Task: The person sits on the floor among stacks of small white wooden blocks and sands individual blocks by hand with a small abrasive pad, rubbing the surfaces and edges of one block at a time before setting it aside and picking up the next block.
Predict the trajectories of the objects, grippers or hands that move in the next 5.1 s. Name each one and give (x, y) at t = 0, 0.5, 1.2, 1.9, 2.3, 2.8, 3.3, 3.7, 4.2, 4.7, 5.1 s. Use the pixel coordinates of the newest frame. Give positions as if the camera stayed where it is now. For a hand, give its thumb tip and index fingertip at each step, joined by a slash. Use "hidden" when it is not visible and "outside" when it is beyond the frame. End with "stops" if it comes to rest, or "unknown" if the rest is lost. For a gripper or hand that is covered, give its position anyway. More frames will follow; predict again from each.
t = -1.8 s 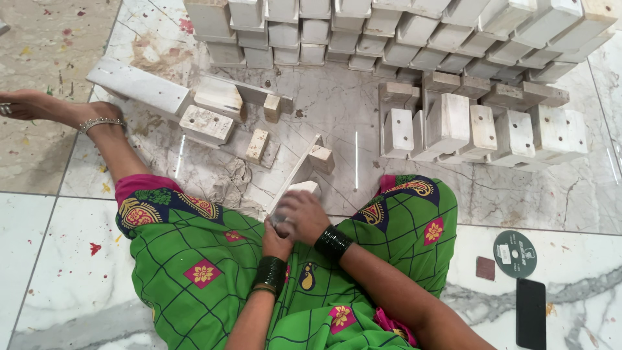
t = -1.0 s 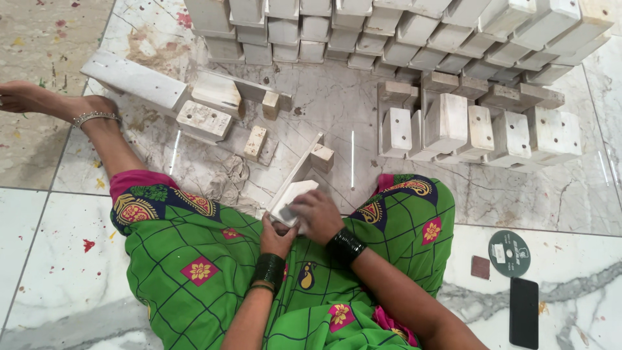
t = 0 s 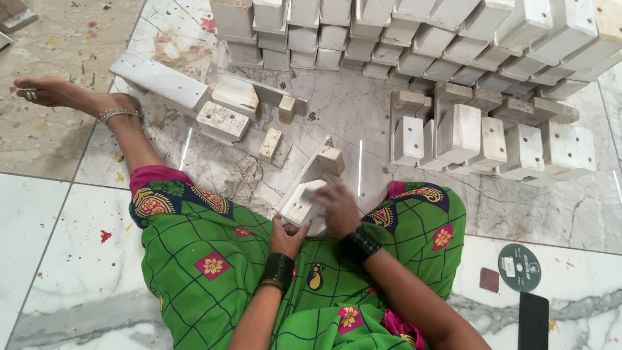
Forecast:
white wooden block assembly with two holes: (309, 188) (310, 187) (310, 192) (306, 198) (307, 199) (308, 195) (293, 186) (294, 186) (294, 186) (303, 198) (307, 197)
small dark gray abrasive pad: (309, 195) (299, 209) (332, 152) (311, 183) (313, 185) (315, 179) (328, 153) (310, 164) (345, 151) (338, 166) (342, 158)
left hand: (309, 223)/(282, 212) (310, 223)/(283, 213) (310, 233)/(281, 220) (301, 241)/(273, 224) (302, 240)/(273, 222) (304, 236)/(275, 218) (277, 214)/(279, 224) stops
right hand: (326, 203)/(312, 198) (318, 213)/(302, 208) (339, 162)/(329, 155) (318, 186)/(304, 176) (326, 184)/(314, 172) (327, 178)/(317, 167) (334, 159)/(330, 149) (318, 168)/(313, 167) (353, 154)/(352, 148) (347, 171)/(335, 161) (351, 160)/(342, 150)

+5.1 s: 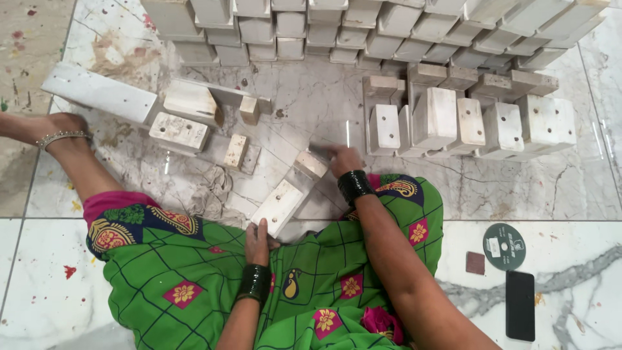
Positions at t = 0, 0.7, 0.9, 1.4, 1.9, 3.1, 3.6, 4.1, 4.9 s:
small dark gray abrasive pad: (321, 151) (316, 156) (316, 155) (289, 186) (286, 204) (286, 187) (286, 181) (287, 181) (306, 160)
left hand: (263, 216)/(263, 221) (263, 216)/(266, 221) (264, 215)/(267, 222) (264, 215)/(264, 219) (265, 214)/(268, 221) (269, 213)/(267, 217) (271, 212)/(270, 217) stops
right hand: (330, 152)/(319, 142) (326, 158)/(312, 146) (327, 158)/(312, 146) (297, 190)/(289, 182) (290, 207)/(292, 196) (285, 203)/(284, 197) (284, 195)/(287, 194) (288, 196)/(289, 194) (304, 169)/(302, 165)

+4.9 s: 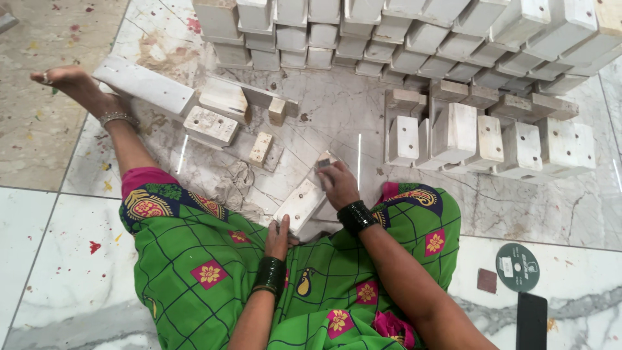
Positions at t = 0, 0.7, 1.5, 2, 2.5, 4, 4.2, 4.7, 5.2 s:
white wooden block assembly with two holes: (306, 197) (306, 196) (317, 182) (341, 152) (328, 97) (306, 153) (306, 155) (317, 148) (324, 166)
small dark gray abrasive pad: (323, 165) (306, 194) hidden hidden hidden hidden hidden (346, 166) (357, 177)
left hand: (288, 212)/(277, 216) (294, 216)/(278, 216) (285, 209)/(291, 170) (331, 165)/(343, 118) (313, 125)/(326, 62) (297, 180)/(273, 129) (299, 192)/(274, 135) (288, 187)/(310, 165) (305, 183)/(330, 166)
right hand: (320, 174)/(319, 170) (307, 193)/(304, 188) (318, 159)/(309, 164) (344, 142)/(317, 131) (343, 87)/(330, 82) (340, 175)/(331, 155) (340, 173)/(328, 151) (350, 176)/(351, 153) (364, 183)/(361, 160)

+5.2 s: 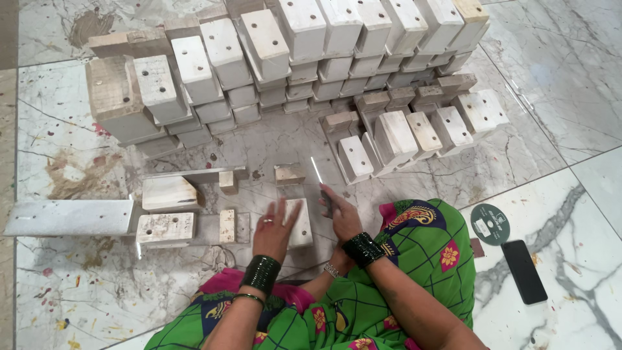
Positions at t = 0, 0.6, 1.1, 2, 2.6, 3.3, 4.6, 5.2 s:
white wooden block assembly with two holes: (294, 209) (298, 198) (364, 139) stops
small dark gray abrasive pad: (327, 201) hidden hidden (213, 228) (319, 216) hidden hidden hidden
stained, speckled white wooden block assembly: (187, 230) (187, 230) (187, 230) (187, 230) (196, 223) (268, 215) (267, 228) (277, 212)
left hand: (281, 228)/(298, 203) (293, 271)/(295, 256) (287, 238)/(280, 217) (279, 222)/(256, 197) (256, 213)/(231, 200) (249, 206)/(253, 199) (249, 247)/(236, 210) (268, 244)/(248, 205)
right hand: (335, 204)/(323, 185) (294, 226)/(293, 195) (365, 153)/(360, 130) (218, 232)/(187, 233) (314, 209)/(307, 198) (288, 204)/(282, 188) (299, 199)/(299, 186) (304, 230)/(283, 217)

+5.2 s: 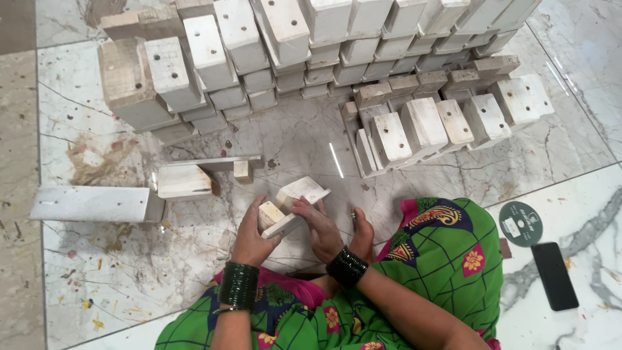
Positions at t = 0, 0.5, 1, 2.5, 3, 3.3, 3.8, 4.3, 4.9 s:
small dark gray abrasive pad: hidden hidden (338, 189) (321, 198) (297, 198) (299, 195) (323, 195) stops
stained, speckled white wooden block assembly: (292, 207) (291, 208) (289, 204) (277, 214) (271, 209) (270, 210) (273, 208) (285, 206) (277, 199)
left hand: (282, 234)/(264, 194) (285, 230)/(263, 190) (253, 195)/(243, 198) (249, 218)/(236, 205) (255, 214)/(239, 213) (257, 213)/(243, 215) (259, 209)/(246, 209) (270, 205)/(265, 196) (254, 200)/(248, 195)
right hand: (320, 220)/(299, 206) (316, 212)/(300, 199) (340, 193)/(338, 179) (318, 193)/(315, 191) (302, 203)/(297, 194) (307, 198)/(299, 188) (339, 210)/(343, 189) (359, 209)/(359, 194) (361, 213)/(364, 209)

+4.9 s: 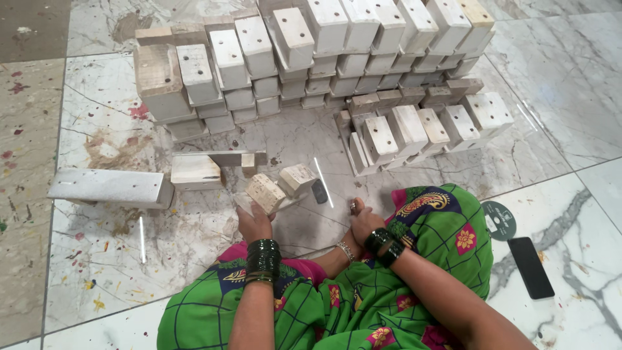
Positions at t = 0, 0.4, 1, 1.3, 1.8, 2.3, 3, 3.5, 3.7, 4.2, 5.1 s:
small dark gray abrasive pad: (319, 192) (319, 192) (319, 192) (319, 192) (319, 192) (317, 189) (325, 180) (323, 176) (301, 192) (298, 203) (295, 235)
stained, speckled white wooden block assembly: (278, 192) (282, 188) (275, 186) (271, 185) (267, 184) (269, 188) (278, 204) (274, 201) (275, 200) (276, 201) (275, 209)
left hand: (254, 200)/(246, 198) (261, 198)/(246, 192) (253, 203)/(233, 197) (245, 202)/(234, 201) (235, 200)/(230, 203) (239, 212)/(232, 215) (246, 228)/(231, 219) (249, 230)/(234, 223) (250, 229)/(234, 220) (250, 227)/(234, 218) (252, 228)/(239, 221)
right hand: (352, 219)/(355, 216) (344, 254)/(338, 247) (336, 251)/(335, 247) (336, 248)/(334, 244) (325, 277)/(312, 255) (314, 201)/(318, 193) (323, 186)/(322, 180) (331, 186)/(319, 180) (309, 202)/(295, 200) (304, 213)/(293, 212) (310, 241)/(294, 227)

